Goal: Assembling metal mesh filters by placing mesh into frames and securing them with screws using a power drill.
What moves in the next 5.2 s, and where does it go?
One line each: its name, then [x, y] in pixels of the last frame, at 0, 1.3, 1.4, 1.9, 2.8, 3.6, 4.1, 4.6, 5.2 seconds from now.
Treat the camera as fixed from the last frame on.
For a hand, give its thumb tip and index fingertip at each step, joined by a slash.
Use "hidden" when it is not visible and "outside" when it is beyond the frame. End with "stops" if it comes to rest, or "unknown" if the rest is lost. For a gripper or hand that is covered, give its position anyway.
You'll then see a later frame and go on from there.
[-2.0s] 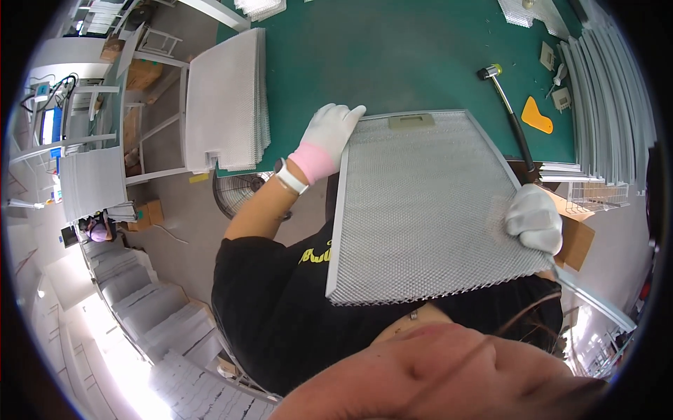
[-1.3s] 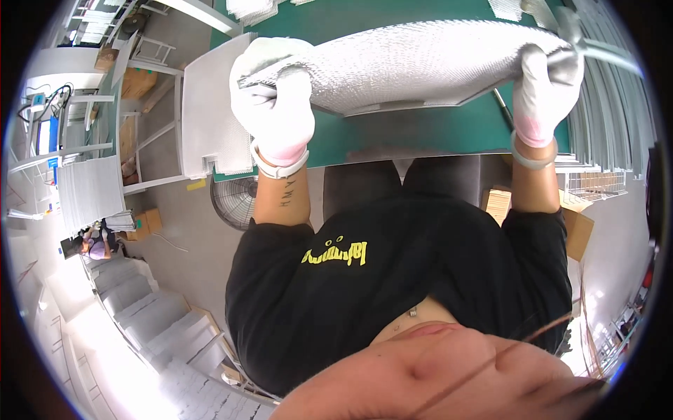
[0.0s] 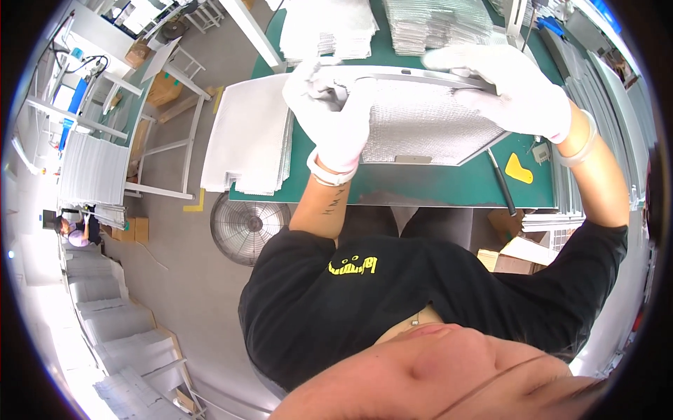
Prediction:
framed metal mesh filter: [421, 118] [361, 106] [382, 105] [393, 103] [393, 101] [391, 95] [380, 101] [383, 137] [384, 166]
black-handled mallet: [500, 176] [499, 165] [525, 161] [559, 148] [496, 168] stops
power drill with white screw feeder: hidden hidden hidden hidden hidden hidden [457, 57] [467, 86] [487, 71]
left hand: [367, 79]/[321, 59] [470, 129]/[497, 115] [481, 134]/[501, 109] [488, 114]/[483, 71] [488, 118]/[473, 115] [492, 118]/[487, 108] [490, 120]/[483, 116] [485, 123]/[479, 118] [365, 244]/[371, 236]
right hand: [465, 93]/[438, 69] [503, 180]/[506, 168] [529, 186]/[527, 164] [558, 179]/[566, 144] [518, 123]/[531, 99] unknown

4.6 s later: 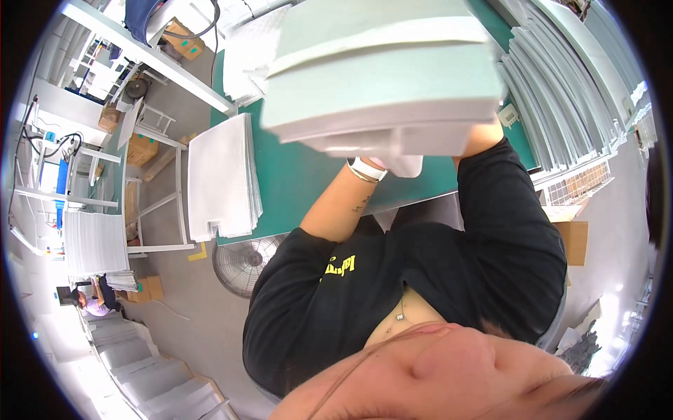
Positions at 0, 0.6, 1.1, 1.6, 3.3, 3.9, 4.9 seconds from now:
framed metal mesh filter: [333, 154] [348, 178] [392, 200] [423, 225] [377, 175] stops
black-handled mallet: [453, 150] [453, 150] [453, 150] [453, 150] [453, 150] [429, 120] [337, 138]
power drill with white screw feeder: [384, 84] [379, 58] [406, 60] [389, 110] hidden hidden hidden
left hand: [425, 110]/[417, 107] [351, 255]/[354, 248] [373, 167]/[359, 167] [407, 208]/[401, 187] [339, 137]/[330, 115] [341, 238]/[348, 231] [358, 244]/[366, 238]

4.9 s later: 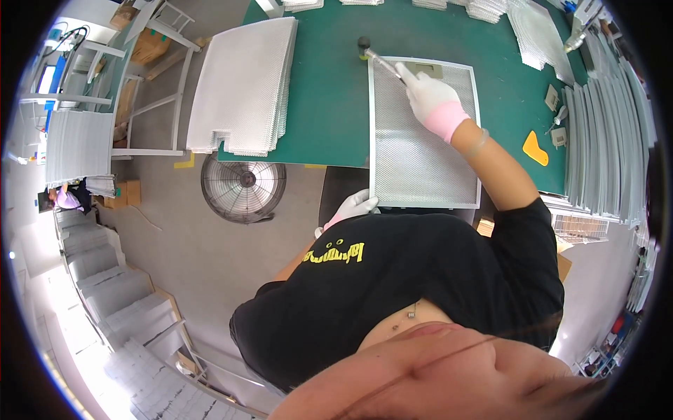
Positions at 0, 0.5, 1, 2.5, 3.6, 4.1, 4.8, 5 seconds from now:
framed metal mesh filter: [424, 134] [424, 134] [479, 148] hidden hidden hidden hidden hidden
black-handled mallet: [405, 81] [424, 80] [505, 94] stops
notched metal mesh sheet: hidden hidden hidden [399, 94] [407, 79] [407, 79] hidden hidden
notched metal mesh sheet: hidden hidden hidden hidden outside [399, 79] [399, 91] [400, 88]
left hand: [377, 197]/[384, 194] [377, 193]/[384, 188] [356, 166]/[364, 151] [418, 130]/[404, 115] outside [359, 111]/[331, 79] [358, 107]/[345, 86] [359, 107]/[347, 86]
right hand: [414, 92]/[400, 69] [429, 93]/[418, 68] [545, 171]/[548, 151] [433, 97]/[423, 75] [439, 6]/outside [454, 143]/[457, 118] [443, 142]/[447, 119] [442, 141]/[446, 118]

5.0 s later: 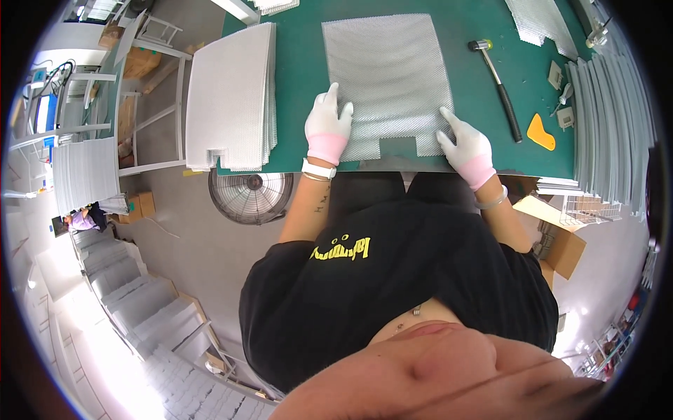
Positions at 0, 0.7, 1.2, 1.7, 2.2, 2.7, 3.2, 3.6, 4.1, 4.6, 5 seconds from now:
notched metal mesh sheet: hidden hidden outside [397, 38] [390, 85] stops
notched metal mesh sheet: hidden hidden hidden hidden hidden hidden hidden hidden outside outside [347, 67]
left hand: [351, 105]/[335, 85] outside unknown
right hand: [440, 132]/[442, 107] outside outside [471, 108]/[480, 69] [446, 127]/[452, 100] [439, 126]/[445, 99] [443, 120]/[445, 98] outside outside outside [433, 99]/[440, 65]

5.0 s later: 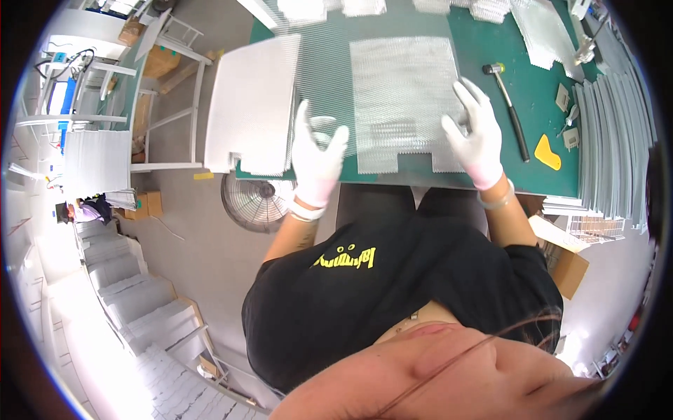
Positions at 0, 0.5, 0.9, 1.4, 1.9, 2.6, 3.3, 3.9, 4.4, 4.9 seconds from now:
notched metal mesh sheet: [373, 82] [407, 101] [405, 105] [405, 102] [411, 100] [411, 100] hidden hidden hidden hidden
notched metal mesh sheet: hidden hidden hidden hidden [538, 37] [405, 75] [405, 101] [405, 103] [406, 120] [403, 122]
left hand: [345, 130]/[307, 102] [376, 148]/[344, 121] [379, 149]/[346, 123] [369, 148]/[342, 116] [362, 139]/[337, 105] [373, 133]/[362, 108] [378, 144]/[355, 111] [377, 143]/[358, 109] [373, 163]/[375, 131] [389, 205]/[394, 202]
right hand: [449, 117]/[457, 85] [462, 150]/[470, 125] [458, 151]/[465, 129] [468, 136]/[472, 123] [560, 29]/[577, 42] [465, 139]/[497, 94] [454, 143]/[469, 109] [455, 143]/[465, 118] [553, 93]/[557, 88] [473, 197]/[477, 186]

